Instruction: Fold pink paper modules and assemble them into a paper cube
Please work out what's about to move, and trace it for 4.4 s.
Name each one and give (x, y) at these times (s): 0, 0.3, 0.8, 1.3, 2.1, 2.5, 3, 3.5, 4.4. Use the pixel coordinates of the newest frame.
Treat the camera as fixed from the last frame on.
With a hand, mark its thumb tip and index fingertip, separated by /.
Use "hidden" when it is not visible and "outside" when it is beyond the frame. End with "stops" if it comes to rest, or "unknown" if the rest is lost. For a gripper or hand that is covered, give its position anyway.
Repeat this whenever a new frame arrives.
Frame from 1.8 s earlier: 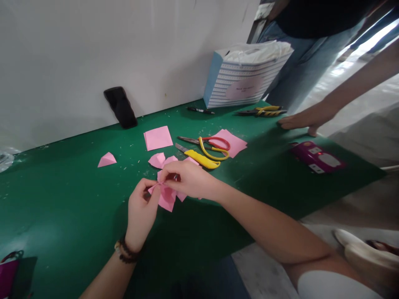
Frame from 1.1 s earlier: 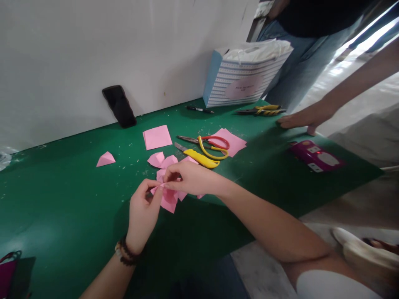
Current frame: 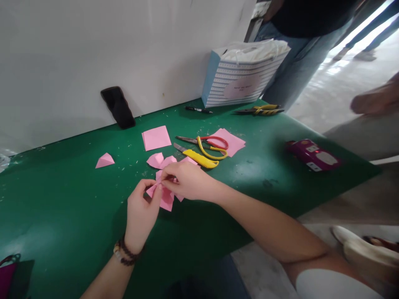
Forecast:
pink folded paper module: (163, 194) (162, 197) (164, 199) (164, 197) (164, 196) (166, 195) (166, 195) (166, 192) (163, 186)
left hand: (159, 185)/(158, 187) (158, 186)/(158, 188) (158, 189)/(160, 194) (157, 187)/(158, 193) (158, 188)/(159, 190) (159, 187)/(159, 191) (157, 188)/(157, 194) (157, 187)/(157, 192) (156, 187)/(151, 200)
right hand: (165, 182)/(165, 186) (166, 186)/(165, 189) (165, 186)/(166, 190) (164, 183)/(165, 188) (164, 182)/(164, 189) (163, 182)/(163, 187) (161, 181)/(162, 189) (160, 180)/(160, 185) (169, 180)/(178, 187)

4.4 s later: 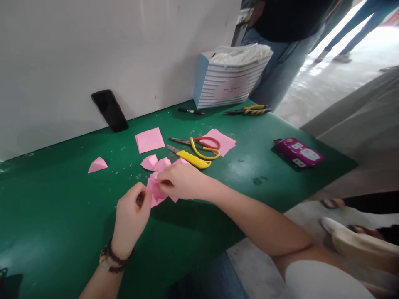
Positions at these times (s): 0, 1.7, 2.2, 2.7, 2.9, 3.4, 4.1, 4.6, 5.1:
pink folded paper module: (156, 189) (148, 185) (146, 193) (146, 191) (126, 181) (132, 179) (127, 179) (123, 178) (123, 178)
pink folded paper module: hidden hidden hidden hidden (159, 183) (159, 183) (149, 189) (141, 192) (141, 192)
pink folded paper module: hidden (174, 194) (174, 194) (174, 194) (174, 194) (174, 194) (174, 194) (165, 196) (160, 199)
left hand: (150, 191)/(145, 204) (154, 189)/(154, 193) (144, 188)/(153, 180) (153, 199)/(149, 182) (135, 187)/(128, 174) (135, 185)/(134, 175) (154, 189)/(158, 185) (166, 201)/(172, 195) (144, 167)/(153, 166)
right hand: (163, 183)/(172, 189) (156, 178)/(156, 181) (153, 180)/(155, 182) (149, 195)/(150, 175) (160, 168)/(156, 155) (171, 155)/(166, 149) (171, 155)/(166, 150) (173, 151)/(169, 146) (174, 148)/(171, 143)

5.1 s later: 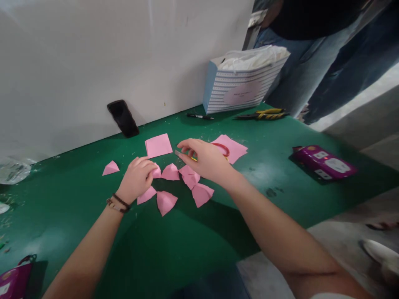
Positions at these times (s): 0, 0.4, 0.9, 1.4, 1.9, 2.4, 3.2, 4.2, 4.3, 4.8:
pink folded paper module: (166, 202) (166, 202) (166, 202) (166, 202) (166, 202) (166, 202) (169, 205) (173, 218) (169, 213) (147, 191)
pink folded paper module: (201, 194) (201, 194) (201, 194) (201, 194) (201, 194) (200, 198) (200, 196) (180, 174) (180, 173) (174, 188)
left hand: (151, 171)/(160, 170) (162, 174)/(170, 170) (191, 174)/(191, 169) (169, 182)/(176, 177) (190, 178)/(195, 173) (165, 208)/(150, 170) (171, 207)/(166, 193) (171, 224)/(175, 211) (168, 221)/(171, 207) (149, 191)/(140, 182)
right hand: (180, 154)/(177, 149) (183, 153)/(181, 147) (187, 151)/(182, 145) (185, 152)/(182, 145) (188, 150)/(184, 144) (194, 197)/(192, 161) (197, 201)/(194, 191) (175, 178)/(171, 160) (178, 179)/(175, 161) (171, 198)/(164, 183)

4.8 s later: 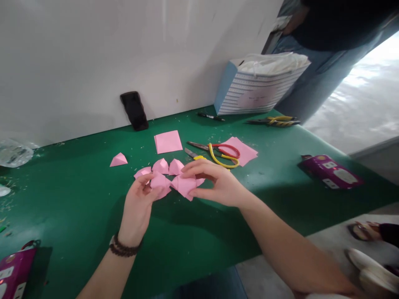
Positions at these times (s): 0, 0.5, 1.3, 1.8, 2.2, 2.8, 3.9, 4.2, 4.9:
pink folded paper module: (160, 185) (164, 187) (164, 190) (163, 189) (160, 190) (164, 191) (165, 193) stops
pink folded paper module: (185, 185) (185, 182) (185, 188) (185, 186) (187, 184) (184, 192) (181, 194) stops
left hand: (164, 185)/(154, 176) (162, 185)/(154, 179) (156, 184)/(150, 176) (156, 184)/(153, 177) (160, 181)/(155, 176) (168, 185)/(159, 177) (167, 184)/(162, 179) (166, 183)/(162, 181) (164, 182)/(166, 181)
right hand: (188, 194)/(182, 179) (189, 188)/(182, 177) (191, 193)/(182, 184) (189, 191)/(180, 182) (190, 188)/(180, 180) (188, 196)/(177, 191) (184, 200)/(175, 191) (182, 202)/(172, 185) (180, 201)/(172, 187)

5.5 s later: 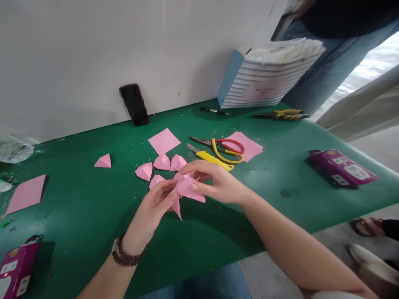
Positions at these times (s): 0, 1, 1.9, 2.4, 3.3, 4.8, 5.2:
pink folded paper module: (156, 181) (156, 181) (156, 181) (142, 211) (147, 200) (151, 200) (154, 200)
pink folded paper module: (175, 202) (185, 203) (144, 206) (148, 190) stops
pink folded paper module: (190, 188) (182, 182) (174, 177) (170, 175) (169, 186) (168, 184) (165, 184)
left hand: (178, 189)/(180, 183) (175, 183)/(189, 186) (137, 187)/(148, 179) (147, 197)/(149, 179) (149, 192)/(140, 173) (152, 193)/(143, 174) (151, 193)/(144, 172)
right hand: (187, 186)/(180, 175) (188, 178)/(181, 177) (163, 193)/(155, 177) (173, 177)/(170, 171) (170, 189)/(169, 180) (169, 188)/(168, 179) (168, 189)/(163, 181)

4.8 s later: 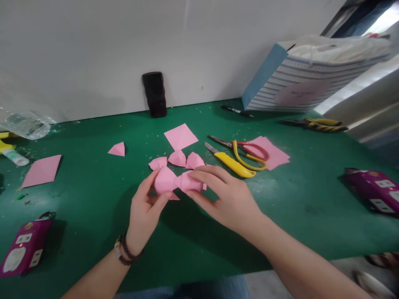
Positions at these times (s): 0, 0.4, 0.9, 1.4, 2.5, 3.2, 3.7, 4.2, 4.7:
pink folded paper module: (173, 196) (176, 196) (177, 198) (175, 200) (176, 202) (165, 194) (157, 189) (162, 184) hidden
pink folded paper module: (165, 181) (165, 181) (168, 182) (168, 183) (170, 185) (168, 201) (141, 206) (150, 193) (160, 186)
pink folded paper module: (190, 182) (186, 182) (187, 182) (184, 188) (187, 188) (177, 199) (171, 206) (172, 205) (174, 201)
left hand: (170, 188)/(161, 167) (169, 188)/(161, 166) (172, 190)/(164, 167) (165, 185)/(165, 167) (168, 188)/(168, 170) (153, 181)/(167, 172) (167, 190)/(170, 181) (159, 182)/(170, 178) (151, 174)/(172, 178)
right hand: (190, 186)/(190, 177) (189, 188)/(184, 178) (186, 187)/(183, 177) (187, 188)/(179, 178) (184, 190)/(182, 177) (213, 166)/(197, 160) (186, 194)/(179, 183) (181, 213)/(169, 201) (175, 211)/(173, 204)

